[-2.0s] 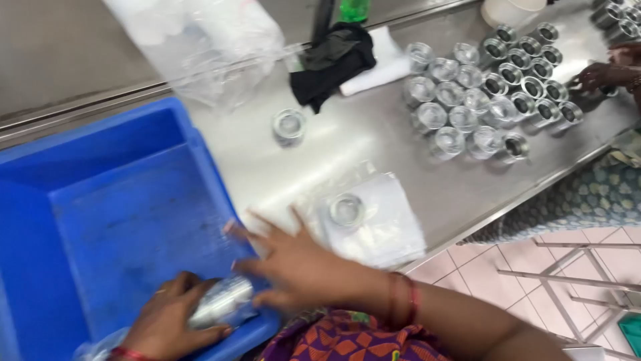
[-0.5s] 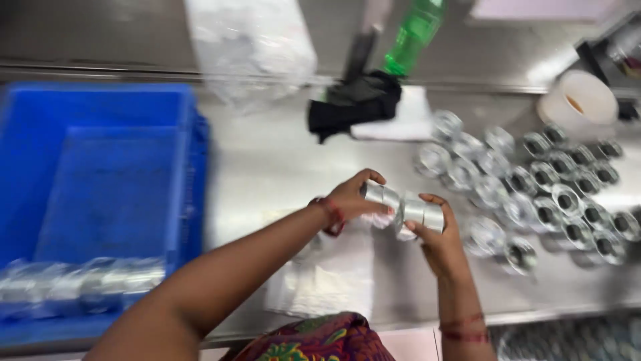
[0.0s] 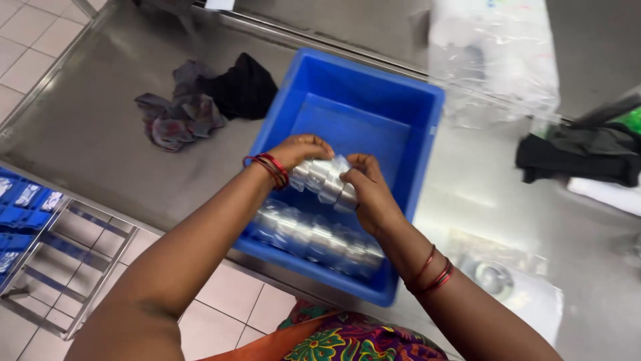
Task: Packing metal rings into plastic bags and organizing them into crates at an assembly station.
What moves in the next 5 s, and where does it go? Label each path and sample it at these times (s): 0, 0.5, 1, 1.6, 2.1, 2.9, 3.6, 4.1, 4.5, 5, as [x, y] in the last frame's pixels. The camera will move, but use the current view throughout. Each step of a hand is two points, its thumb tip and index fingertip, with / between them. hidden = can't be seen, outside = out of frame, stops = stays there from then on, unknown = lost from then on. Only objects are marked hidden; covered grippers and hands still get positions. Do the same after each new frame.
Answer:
stack of bagged metal rings: [324, 180] [310, 195] hidden hidden hidden [278, 179] stops
stack of bagged metal rings: hidden hidden hidden outside outside [564, 269] [340, 211] [340, 210] hidden hidden
left hand: [329, 155]/[331, 154] [323, 191]/[318, 185] [594, 248]/[613, 227] outside outside [537, 269]/[534, 216] [374, 174]/[379, 186] [364, 199]/[358, 182] [601, 218]/[624, 180] outside
right hand: [346, 173]/[348, 159] [330, 186]/[340, 168] outside outside outside [550, 290]/[568, 257] [342, 235]/[361, 191] [386, 224]/[389, 208] [607, 278]/outside outside

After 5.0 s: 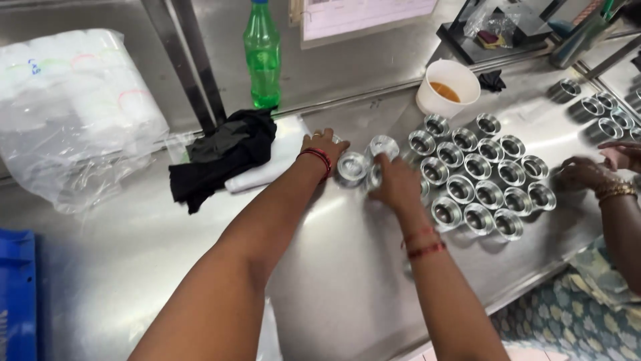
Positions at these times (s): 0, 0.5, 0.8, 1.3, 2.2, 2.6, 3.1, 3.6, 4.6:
stack of bagged metal rings: hidden hidden [353, 217] [11, 272] [3, 343] outside outside outside outside
folded white bundle of plastic bags: [275, 155] [275, 155] [275, 155] [275, 155] [275, 155] [275, 155] [275, 155] [275, 155] [303, 157]
left hand: [332, 164]/[347, 142] [371, 169]/[378, 160] [336, 237]/[333, 201] outside outside unknown
right hand: [370, 198]/[377, 161] [364, 233]/[371, 203] [360, 237]/[371, 205] outside outside [288, 306]/[290, 283] [379, 170]/[376, 147] [336, 158]/[332, 131] [291, 141]/[317, 129]

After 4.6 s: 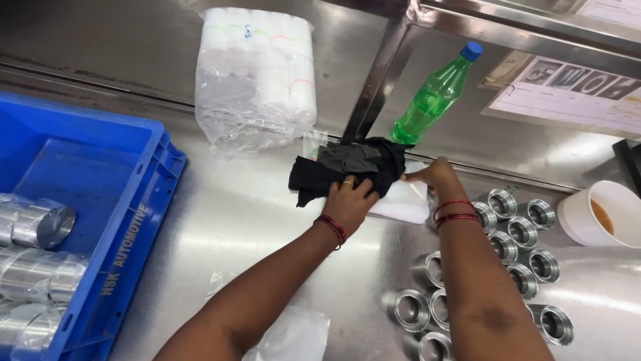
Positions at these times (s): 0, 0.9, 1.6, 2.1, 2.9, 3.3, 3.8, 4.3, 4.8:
black cloth: [347, 168] [324, 158] [227, 91] [217, 96] [216, 102] stops
folded white bundle of plastic bags: [406, 199] [387, 178] [246, 145] [239, 155] stops
flat pile of clear plastic bags: [290, 336] [290, 336] [290, 336] [290, 336] outside outside stops
short metal ring: [242, 319] [242, 319] [242, 319] [242, 319] [247, 319] [234, 316] [238, 287] stops
shiny metal ring: [411, 309] [411, 309] [411, 309] [411, 309] [411, 309] [415, 314] outside outside outside
left hand: [363, 204]/[373, 196] [333, 195]/[351, 173] [211, 135]/[230, 121] [224, 125]/[229, 105] outside/[274, 311] [246, 339]/[255, 307] [297, 335]/[304, 323] [328, 325]/[325, 320] outside
right hand: [401, 178]/[429, 178] [392, 163]/[392, 135] [262, 142]/[276, 126] [300, 206]/[310, 186] outside/[333, 328] [355, 353]/[364, 298] outside/[382, 340] outside outside/[377, 340]

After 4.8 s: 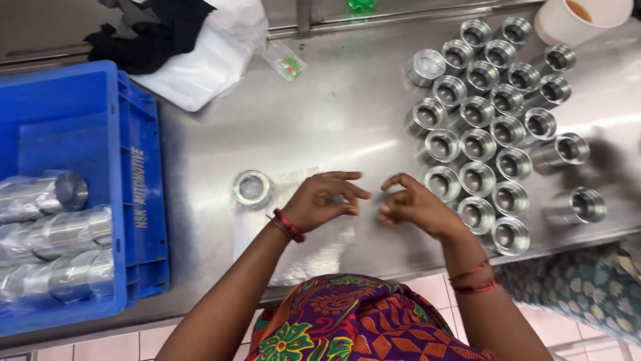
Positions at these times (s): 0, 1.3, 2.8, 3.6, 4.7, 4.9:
shiny metal ring: [387, 206] [366, 149] stops
shiny metal ring: [442, 183] [439, 186] [383, 173] [356, 149] stops
left hand: [356, 211]/[356, 207] [353, 221]/[351, 217] [339, 227]/[344, 220] [360, 218]/[358, 218] [368, 226]/[364, 220] [364, 213]/[361, 214]
right hand: [383, 213]/[382, 193] [416, 196]/[454, 170] [386, 204]/[388, 184] [425, 187]/[455, 163] [570, 214]/[618, 216] [482, 158]/[501, 136]

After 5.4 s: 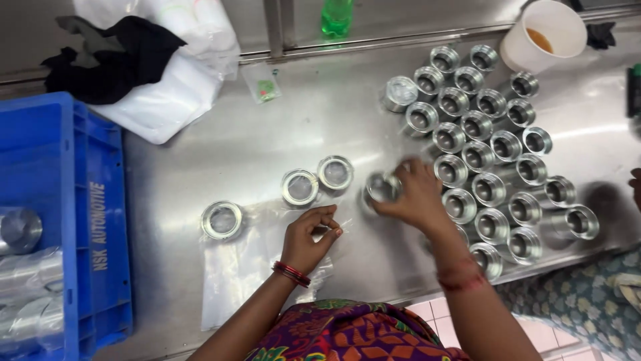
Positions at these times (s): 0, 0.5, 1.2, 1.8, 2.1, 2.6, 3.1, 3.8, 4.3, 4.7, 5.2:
shiny metal ring: [383, 189] [358, 236] [360, 225] [288, 187] stops
shiny metal ring: [421, 118] [421, 118] [421, 118] [416, 114] [379, 202] [355, 229] [359, 221] [344, 166] stops
shiny metal ring: [450, 170] [450, 170] [450, 170] [450, 170] [450, 170] [450, 170] [450, 170] [428, 151] [376, 231] [344, 227] [374, 198]
left hand: [338, 229]/[336, 227] [366, 232]/[367, 225] [339, 233]/[338, 215] [335, 241]/[332, 243] [336, 230]/[334, 225] [357, 221]/[357, 216] [346, 224]/[345, 211] [339, 231]/[336, 232] [356, 231]/[356, 225] [340, 242]/[336, 212] [345, 245]/[338, 237]
right hand: [371, 202]/[392, 182] [359, 260]/[349, 217] [359, 229]/[365, 213] [396, 131]/[427, 106] [370, 211]/[374, 182] [352, 245]/[351, 218] [353, 242]/[354, 216] [412, 170]/[429, 141] [375, 245]/[365, 205] [345, 235]/[355, 219] [378, 220]/[376, 199]

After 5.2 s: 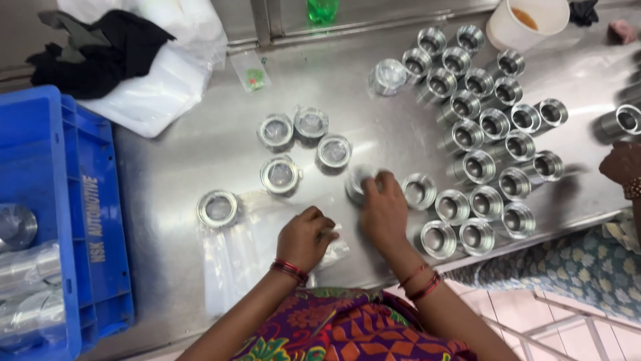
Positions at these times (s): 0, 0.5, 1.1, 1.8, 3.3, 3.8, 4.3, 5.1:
shiny metal ring: [418, 191] [366, 234] [336, 215] [375, 205] [375, 129] stops
shiny metal ring: [438, 239] [438, 239] [438, 239] [438, 239] [343, 232] [393, 209] [388, 196] [388, 196]
shiny metal ring: [452, 206] [452, 206] [452, 206] [452, 206] [452, 206] [452, 206] [387, 247] [345, 228]
left hand: [337, 231]/[330, 224] [331, 230]/[329, 226] [331, 224]/[327, 206] [340, 250]/[338, 246] [333, 241]/[336, 218] [334, 254]/[336, 249] [337, 246]/[337, 243] [336, 236]/[337, 218]
right hand: [368, 206]/[366, 185] [360, 245]/[367, 203] [333, 223]/[343, 209] [374, 226]/[378, 203] [346, 242]/[350, 229] [388, 236]/[401, 207] [376, 260]/[388, 226] [349, 239]/[353, 226]

